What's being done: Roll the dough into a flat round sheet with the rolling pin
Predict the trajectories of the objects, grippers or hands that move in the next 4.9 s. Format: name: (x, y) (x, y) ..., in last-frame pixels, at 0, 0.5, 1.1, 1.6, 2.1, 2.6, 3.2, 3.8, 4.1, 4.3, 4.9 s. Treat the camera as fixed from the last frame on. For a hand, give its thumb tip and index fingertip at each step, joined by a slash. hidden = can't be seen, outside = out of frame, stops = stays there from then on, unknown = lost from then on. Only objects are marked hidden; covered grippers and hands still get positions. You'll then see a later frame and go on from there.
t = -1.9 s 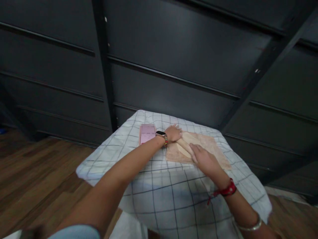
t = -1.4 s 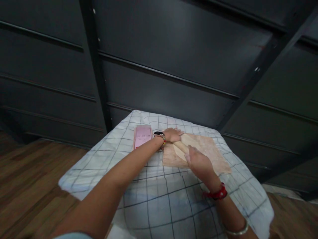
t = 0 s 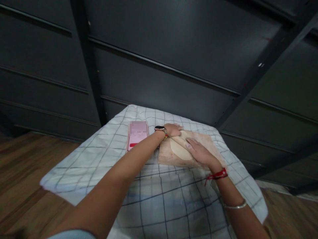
wooden rolling pin: (182, 143) (175, 147) (183, 142) (178, 142) (178, 144) (177, 142) stops
left hand: (179, 135)/(183, 129) (174, 137)/(181, 135) (179, 129)/(180, 123) (177, 131)/(177, 126) (177, 133)/(177, 129) (176, 134)/(177, 131) (176, 133)/(177, 132) (175, 132)/(176, 128) (175, 132)/(176, 127) (176, 131)/(179, 126) (176, 131)/(178, 125)
right hand: (186, 144)/(183, 140) (174, 162)/(175, 147) (189, 145)/(190, 138) (186, 140)/(185, 134) (186, 138)/(183, 132) (184, 136)/(182, 129) (183, 137)/(180, 129) (182, 138)/(180, 130) (182, 135)/(181, 129) stops

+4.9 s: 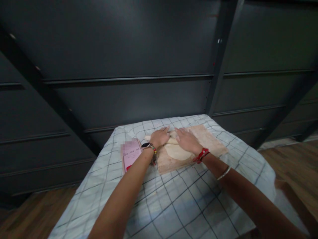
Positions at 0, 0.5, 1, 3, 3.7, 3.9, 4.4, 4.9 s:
left hand: (168, 133)/(169, 126) (166, 133)/(166, 129) (166, 136)/(164, 133) (169, 135)/(169, 131) (169, 134)/(168, 131) (170, 134)/(169, 131) (169, 135)/(168, 136) (165, 137)/(166, 135)
right hand: (176, 136)/(174, 128) (175, 134)/(173, 128) (175, 133)/(170, 130) (176, 135)/(172, 130) (176, 133)/(172, 127) (176, 133)/(172, 128) (175, 136)/(171, 129) (177, 144)/(173, 141)

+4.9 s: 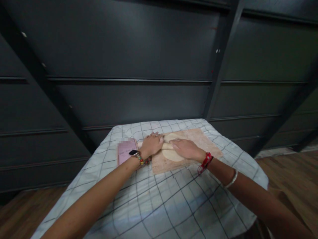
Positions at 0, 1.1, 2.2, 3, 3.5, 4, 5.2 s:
wooden rolling pin: (168, 146) (174, 139) (173, 136) (175, 136) (173, 141) stops
left hand: (162, 139)/(163, 137) (170, 128)/(170, 126) (169, 131)/(167, 129) (172, 131)/(170, 129) (170, 134)/(171, 129) (169, 133)/(168, 128) (168, 135)/(169, 132)
right hand: (173, 146)/(169, 143) (177, 134)/(175, 134) (177, 136)/(176, 136) (177, 134)/(176, 133) (177, 135)/(174, 133) stops

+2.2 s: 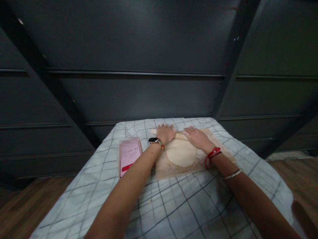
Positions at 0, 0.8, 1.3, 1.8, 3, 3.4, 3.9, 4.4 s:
wooden rolling pin: (179, 136) (181, 137) (179, 142) (179, 138) (177, 140) (177, 144) (177, 142) (177, 149)
left hand: (175, 130)/(173, 128) (178, 131)/(176, 129) (176, 134)/(177, 128) (175, 133)/(174, 128) (174, 135)/(175, 131) stops
right hand: (184, 137)/(182, 136) (184, 135)/(182, 134) (184, 136)/(180, 133) (184, 136)/(181, 131) (182, 137)/(180, 131) (181, 138)/(179, 131) stops

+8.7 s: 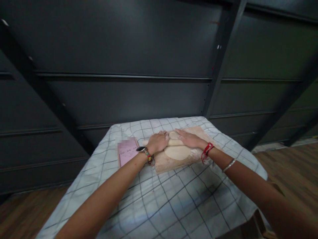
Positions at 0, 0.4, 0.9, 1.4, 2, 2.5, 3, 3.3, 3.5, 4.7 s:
left hand: (167, 136)/(168, 137) (168, 138)/(168, 137) (168, 137)/(168, 136) (168, 133)/(167, 136) (168, 134)/(167, 136) (169, 133)/(167, 136) (160, 135)/(160, 137) (158, 141)/(161, 141) (158, 142)/(161, 139) (158, 139)/(160, 136)
right hand: (177, 136)/(173, 129) (178, 140)/(173, 132) (178, 137)/(175, 130) (178, 133)/(177, 126) (175, 134)/(174, 129) (178, 133)/(175, 127) (179, 136)/(174, 130) (177, 134)/(174, 132) (175, 134)/(173, 132) (173, 138)/(167, 131)

